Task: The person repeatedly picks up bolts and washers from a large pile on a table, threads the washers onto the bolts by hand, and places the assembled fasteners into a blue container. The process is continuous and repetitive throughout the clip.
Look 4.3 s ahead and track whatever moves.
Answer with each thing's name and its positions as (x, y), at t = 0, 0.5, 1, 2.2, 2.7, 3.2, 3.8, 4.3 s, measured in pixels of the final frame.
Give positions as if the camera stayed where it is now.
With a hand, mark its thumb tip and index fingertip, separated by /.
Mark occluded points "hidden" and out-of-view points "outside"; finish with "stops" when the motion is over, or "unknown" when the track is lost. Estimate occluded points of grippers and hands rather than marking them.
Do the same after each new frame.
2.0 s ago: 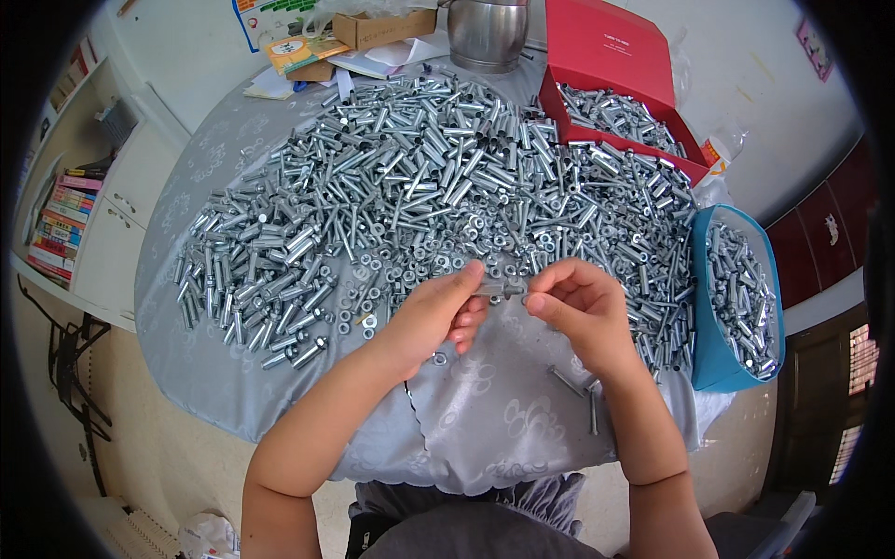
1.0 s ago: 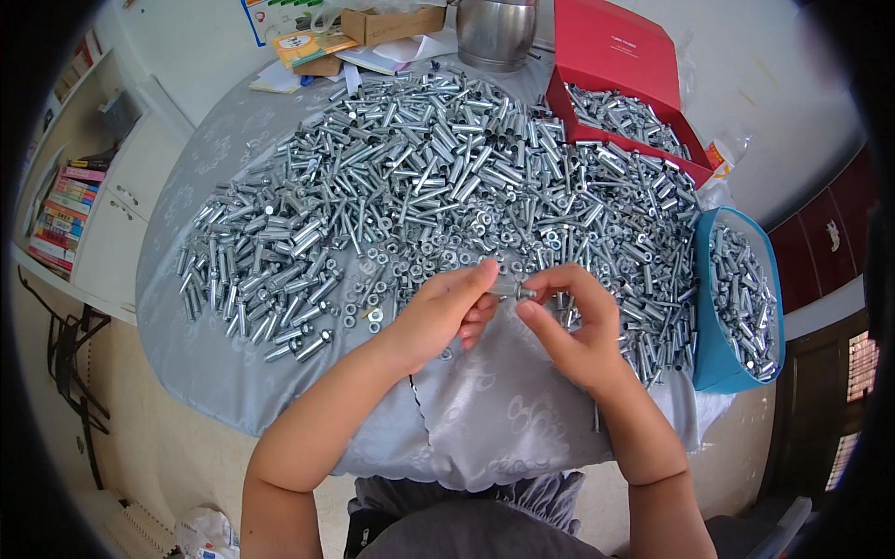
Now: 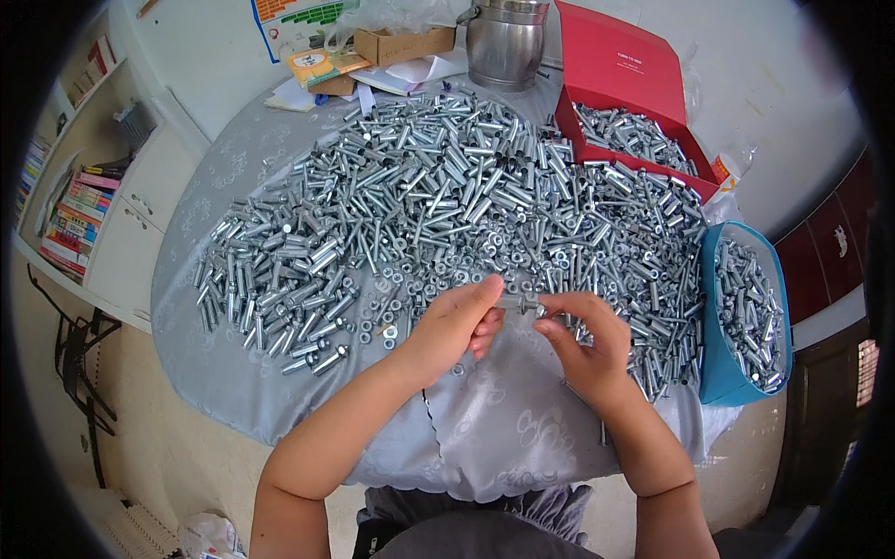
silver sleeve anchor bolt: (513, 303) (513, 306) (513, 307) (520, 318) (521, 314) (524, 326) stops
small hex nut: (540, 309) (537, 308) (536, 314) hidden (542, 321) hidden hidden (548, 333)
left hand: (494, 273)/(486, 323) (499, 280)/(488, 326) (498, 281)/(490, 325) (506, 294)/(499, 334) (505, 291)/(496, 335) (511, 300)/(504, 341) (520, 309)/(511, 347) (514, 303)/(504, 341)
right hand: (538, 326)/(550, 301) (542, 319)/(550, 299) (530, 325)/(539, 305) (528, 343)/(545, 321) (532, 324)/(543, 314) (528, 348)/(536, 328) (527, 360)/(533, 343) (521, 334)/(534, 322)

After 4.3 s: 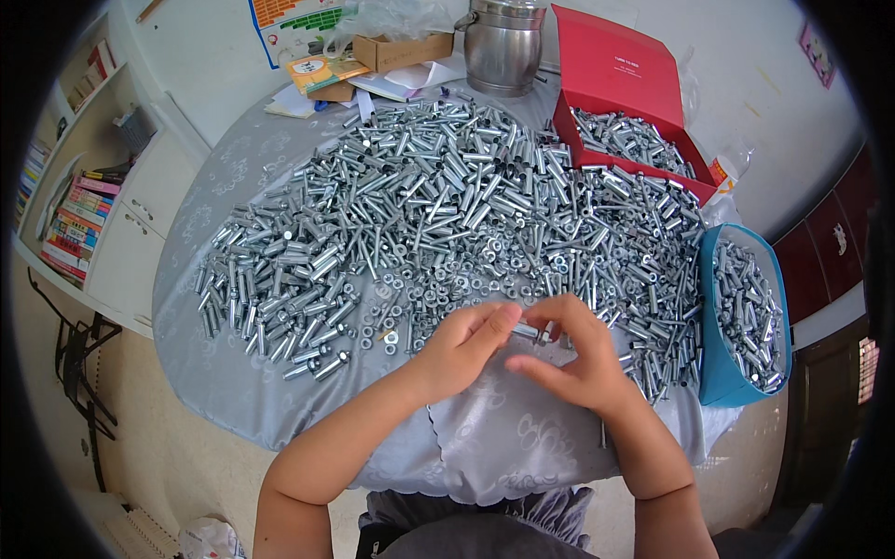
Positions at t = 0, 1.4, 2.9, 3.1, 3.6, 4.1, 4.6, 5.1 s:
silver sleeve anchor bolt: (524, 330) (522, 330) (518, 358) (519, 350) (524, 357) (519, 346) (518, 333) hidden
left hand: (513, 308)/(504, 345) (514, 315)/(497, 345) (529, 362)/(500, 356) (530, 357)/(500, 354) (513, 328)/(491, 365) (513, 332)/(485, 350) (504, 304)/(486, 342) (282, 207)/(304, 214)
right hand: (520, 339)/(533, 327) (527, 335)/(535, 358) (529, 326)/(551, 364) (535, 325)/(541, 360) (522, 374)/(538, 363) (534, 339)/(541, 377) (537, 326)/(542, 370) (614, 262)/(605, 296)

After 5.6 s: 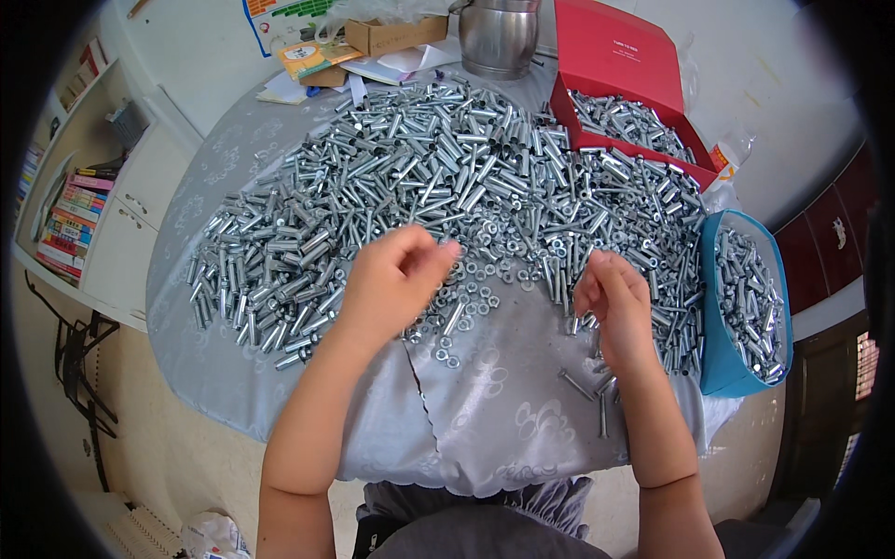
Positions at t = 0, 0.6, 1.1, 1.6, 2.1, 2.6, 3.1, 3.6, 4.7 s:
silver metal sleeve: (453, 319) (464, 309) (477, 310) hidden hidden hidden (510, 311) (477, 270) (446, 232)
long threaded bolt: hidden hidden (559, 286) (559, 266) (551, 285) (530, 304) (510, 322) (482, 281) (458, 231)
left hand: (458, 251)/(429, 272) (479, 313)/(453, 308) (496, 308)/(500, 290) (496, 288)/(497, 274) (516, 316)/(510, 290) (516, 306)/(514, 271) (501, 285)/(508, 276) (456, 251)/(466, 257) (422, 219)/(445, 228)
right hand: (597, 252)/(593, 283) (551, 299)/(562, 261) (555, 288)/(555, 272) (555, 287)/(562, 269) (553, 297)/(564, 272) (543, 294)/(539, 272) (580, 268)/(577, 257) (561, 292)/(564, 272) (521, 267)/(514, 255)

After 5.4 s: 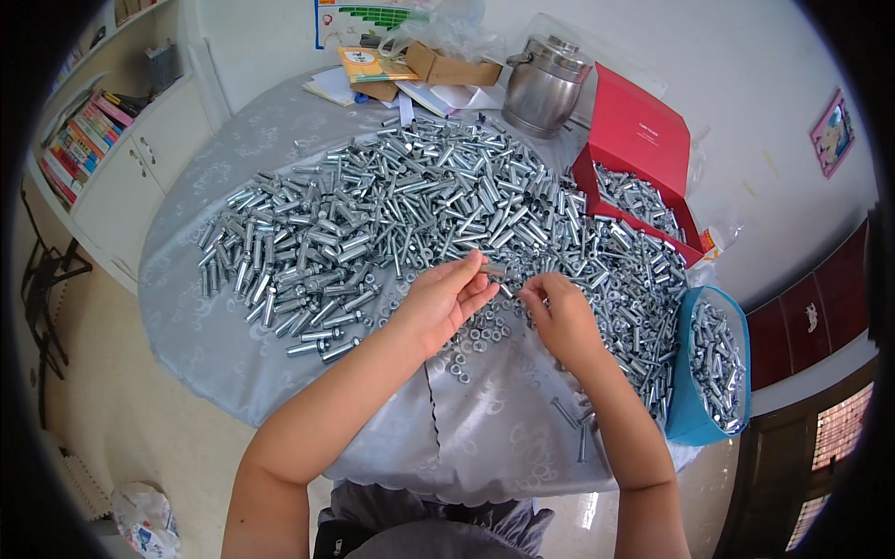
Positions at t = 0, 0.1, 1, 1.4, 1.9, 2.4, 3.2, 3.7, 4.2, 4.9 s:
silver metal sleeve: (492, 270) (493, 271) (521, 314) (526, 327) (531, 333) (529, 332) (533, 353) (539, 364) (503, 325) (471, 289)
long threaded bolt: (499, 273) (500, 274) (528, 319) (533, 331) (536, 337) (535, 336) (537, 354) (543, 363) (512, 330) (480, 286)
flat metal washer: (520, 292) (528, 291) (550, 334) (548, 343) (551, 353) (552, 343) (553, 352) (557, 361) hidden hidden
left hand: (472, 252)/(485, 265) (474, 254)/(486, 266) (504, 290)/(511, 304) (513, 301)/(517, 317) (518, 310)/(523, 321) (514, 306)/(516, 326) (531, 325)/(522, 360) (542, 334)/(514, 379) (506, 311)/(474, 340) (470, 275)/(451, 311)
right hand: (527, 296)/(532, 294) (536, 297)/(539, 293) (551, 343)/(556, 329) (550, 349)/(555, 336) (558, 355)/(560, 345) (556, 352)/(560, 338) (551, 355)/(566, 347) (556, 360)/(564, 354) (568, 341)/(569, 323) (552, 339)/(547, 318)

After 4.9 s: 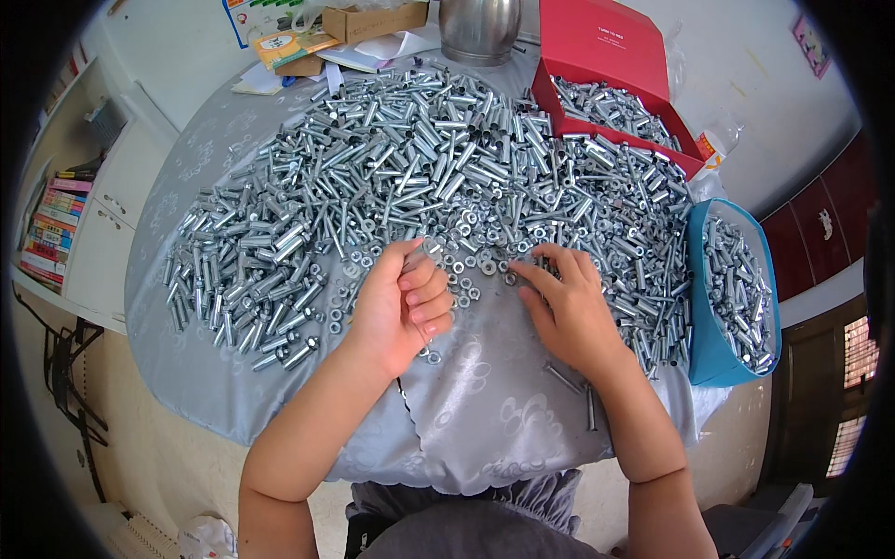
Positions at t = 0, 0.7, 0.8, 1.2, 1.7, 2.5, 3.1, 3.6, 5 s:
silver metal sleeve: (415, 257) (374, 224) (374, 225) (383, 228) (390, 231) (497, 315) (489, 309) (492, 305) (464, 278)
long threaded bolt: (425, 252) (381, 215) (381, 216) (389, 222) (396, 224) (504, 318) (497, 313) (498, 306) (475, 280)
small hex nut: hidden hidden hidden (465, 301) (478, 301) (518, 315) (514, 318) (514, 308) (505, 288)
left hand: (412, 242)/(396, 290) (372, 213)/(362, 258) (373, 212)/(362, 259) (382, 216)/(369, 264) (390, 221)/(375, 266) (494, 284)/(468, 321) (488, 277)/(462, 316) (486, 275)/(469, 318) (458, 255)/(426, 297)
right hand: (533, 293)/(522, 269) (485, 318)/(466, 295) (483, 307)/(465, 289) (478, 302)/(481, 292) (491, 308)/(487, 298) (519, 314)/(523, 311) (515, 320)/(521, 316) (514, 312)/(526, 305) (512, 305)/(510, 286)

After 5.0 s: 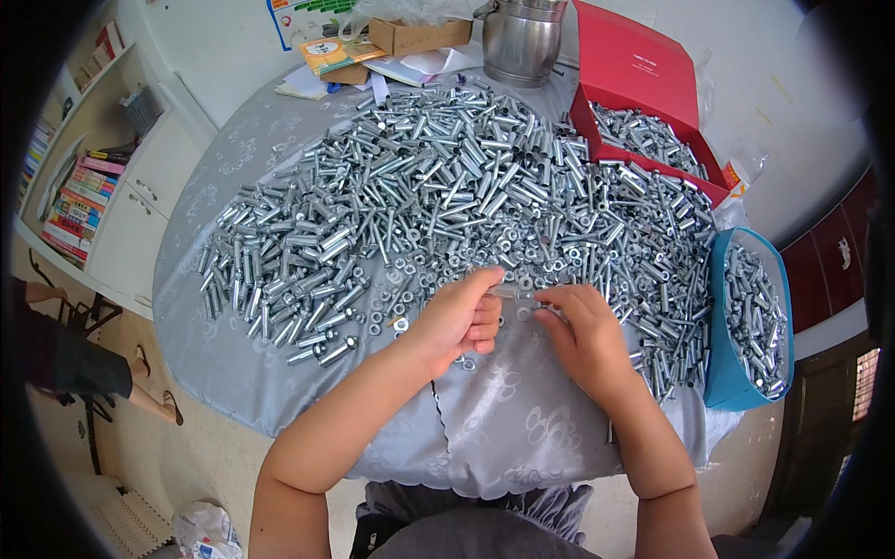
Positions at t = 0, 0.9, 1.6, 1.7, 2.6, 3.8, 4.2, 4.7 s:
silver metal sleeve: (503, 291) (528, 315) (531, 319) (531, 321) (534, 325) (537, 332) (536, 334) (543, 338)
long threaded bolt: (513, 293) (534, 317) (538, 322) (538, 323) (541, 328) (543, 336) (543, 338) (550, 342)
flat metal washer: hidden (543, 320) (545, 326) (546, 327) (547, 331) (549, 341) (550, 342) (557, 345)
small hex nut: (540, 303) hidden (553, 327) (553, 329) (554, 333) (555, 343) (555, 345) (562, 348)
left hand: (498, 268)/(466, 306) (519, 282)/(505, 326) (522, 288)/(509, 334) (524, 289)/(510, 333) (522, 289)/(512, 339) (531, 300)/(515, 348) stops
right hand: (544, 319)/(545, 301) (548, 322)/(552, 319) (538, 342)/(548, 322) (537, 343)/(546, 322) (531, 349)/(543, 319) (534, 347)/(549, 337) (532, 349)/(551, 341) (534, 365)/(558, 346)

